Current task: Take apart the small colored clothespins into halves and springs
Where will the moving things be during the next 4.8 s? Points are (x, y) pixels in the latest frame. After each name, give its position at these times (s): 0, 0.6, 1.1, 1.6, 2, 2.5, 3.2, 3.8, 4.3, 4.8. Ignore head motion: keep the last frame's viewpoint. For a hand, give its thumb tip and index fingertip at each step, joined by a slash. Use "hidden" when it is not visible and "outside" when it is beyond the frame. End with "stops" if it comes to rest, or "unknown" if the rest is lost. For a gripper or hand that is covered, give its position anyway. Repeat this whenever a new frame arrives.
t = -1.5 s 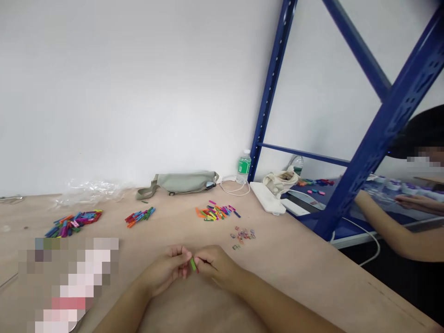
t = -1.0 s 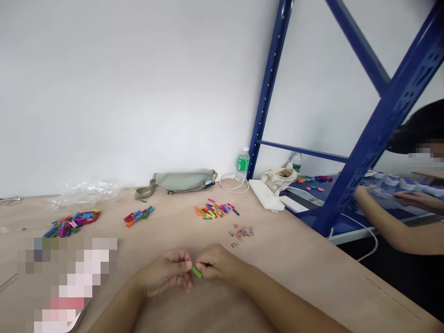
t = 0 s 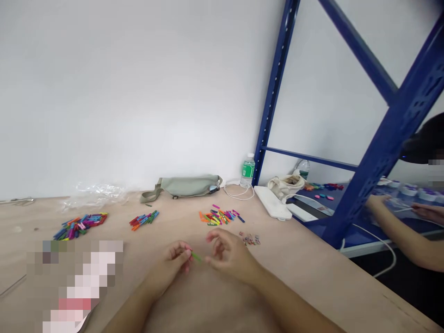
lime green clothespin half: (196, 257) (208, 221) hidden hidden hidden hidden hidden hidden hidden hidden
dark green clothespin: hidden hidden hidden hidden (192, 250) (191, 251) (188, 257) (187, 261) (182, 257) (177, 246)
dark green clothespin half: hidden hidden hidden hidden hidden hidden hidden hidden (186, 270) (204, 237)
left hand: (191, 249)/(193, 249) (180, 237)/(178, 234) (157, 223)/(157, 215) unknown
right hand: (212, 254)/(210, 242) (210, 218)/(207, 216) (193, 269)/(194, 269) (193, 270)/(195, 269) (193, 261)/(198, 262) (191, 259)/(198, 268) (189, 265)/(192, 277) (189, 267)/(189, 270) (191, 274)/(191, 279) (206, 240)/(212, 249)

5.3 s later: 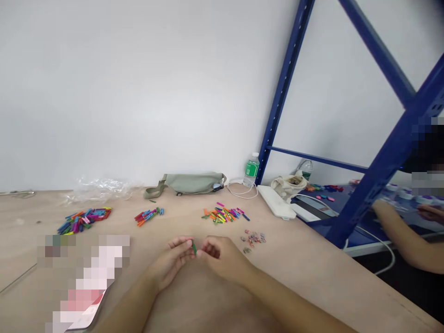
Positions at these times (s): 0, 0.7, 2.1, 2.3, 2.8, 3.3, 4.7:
dark green clothespin: (193, 248) (198, 254) (194, 259) (196, 262) (211, 251) (211, 260) hidden
dark green clothespin half: (196, 250) (205, 217) hidden hidden hidden hidden hidden
left hand: (191, 242)/(193, 240) (197, 247)/(200, 246) (204, 251)/(208, 253) (204, 254)/(207, 254) (211, 255)/(209, 245) (214, 262)/(214, 251) (178, 245)/(180, 230)
right hand: (201, 250)/(203, 254) (211, 222)/(202, 216) (213, 251)/(219, 251) (214, 250)/(218, 249) (216, 255)/(217, 264) (218, 264)/(222, 271) (211, 256)/(206, 258)

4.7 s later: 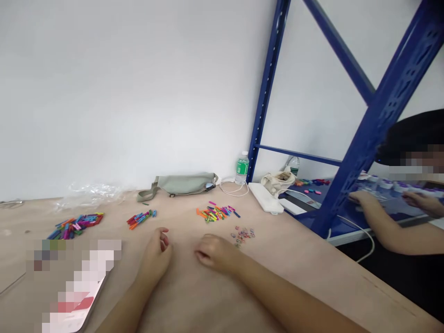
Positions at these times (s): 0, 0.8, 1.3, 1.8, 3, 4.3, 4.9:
light blue clothespin: (154, 214) (154, 214) (153, 213) hidden (196, 250) (194, 258) (192, 274)
left hand: (169, 244)/(170, 230) (162, 237)/(161, 225) (163, 222)/(163, 217) unknown
right hand: (200, 252)/(196, 255) (196, 267)/(196, 264) (199, 261)/(200, 260) (197, 257)/(199, 257) (193, 259)/(195, 273) (197, 260)/(194, 271) (208, 272)/(211, 277)

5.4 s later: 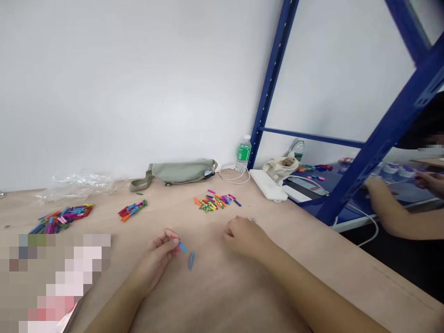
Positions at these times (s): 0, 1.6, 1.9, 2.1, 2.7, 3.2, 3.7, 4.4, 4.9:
green clothespin: (145, 203) (145, 203) (151, 202) (154, 201) (182, 239) (185, 242) (187, 247) (184, 254) (181, 247)
left hand: (178, 239)/(178, 239) (155, 224)/(157, 223) (152, 223)/(156, 222) (152, 224)/(155, 223) (176, 233)/(179, 229) (185, 242)/(189, 240) (186, 244)/(192, 250) (184, 246)/(187, 251) (178, 239)/(179, 237)
right hand: (225, 233)/(230, 241) (154, 199)/(151, 191) unknown

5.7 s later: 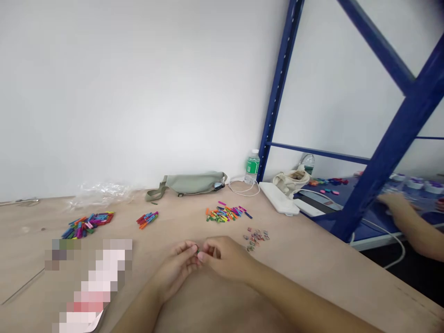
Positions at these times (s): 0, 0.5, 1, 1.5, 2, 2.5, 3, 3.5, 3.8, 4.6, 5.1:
green clothespin: (197, 252) (201, 270) (201, 270) (199, 252) (213, 218) hidden hidden hidden hidden hidden hidden
red clothespin: hidden hidden hidden hidden (139, 220) (157, 229) (179, 240) (206, 254) (204, 254) (202, 262) (195, 253)
left hand: (197, 247)/(198, 247) (203, 258)/(203, 259) (202, 261)/(201, 259) (196, 245)/(197, 245) (191, 249)/(196, 244) (150, 226)/(155, 219) (148, 218)/(151, 213) (202, 255)/(208, 249) (201, 255)/(207, 255) (202, 255)/(205, 268) (195, 249)/(198, 252)
right hand: (203, 249)/(205, 251) (207, 266)/(206, 277) (226, 252)/(230, 257) (227, 240)/(228, 241) (212, 221)/(207, 219) (213, 253)/(205, 242) (216, 255)/(211, 247) (205, 263)/(208, 268) (204, 262)/(212, 270) (202, 269)/(205, 286) (207, 264)/(218, 276)

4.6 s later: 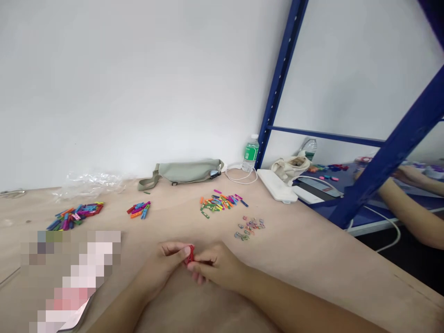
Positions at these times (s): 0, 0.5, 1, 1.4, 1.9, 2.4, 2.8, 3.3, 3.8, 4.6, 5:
red clothespin: (190, 255) (183, 246) (177, 245) (174, 247) (176, 247) (182, 266) (190, 280) (193, 290) (195, 294) (199, 287) (200, 291)
red clothespin half: hidden (196, 250) (207, 204) hidden hidden hidden hidden hidden hidden hidden hidden
left hand: (191, 247)/(195, 261) (185, 241)/(189, 243) (179, 235)/(184, 235) (178, 237)/(183, 236) (177, 236)/(181, 236) (186, 251)/(186, 253) (189, 266)/(189, 266) (193, 278)/(195, 279) (195, 281)/(199, 286) (193, 273)/(197, 279) (193, 280)/(196, 282)
right hand: (192, 262)/(195, 277) (197, 255)/(209, 268) (205, 206)/(215, 213) (196, 212)/(190, 205) (198, 206)/(195, 204) (192, 257)/(191, 268) (198, 271)/(200, 279) (206, 283)/(207, 288) (206, 288)/(210, 293) (206, 274)/(210, 281) (204, 280)/(207, 285)

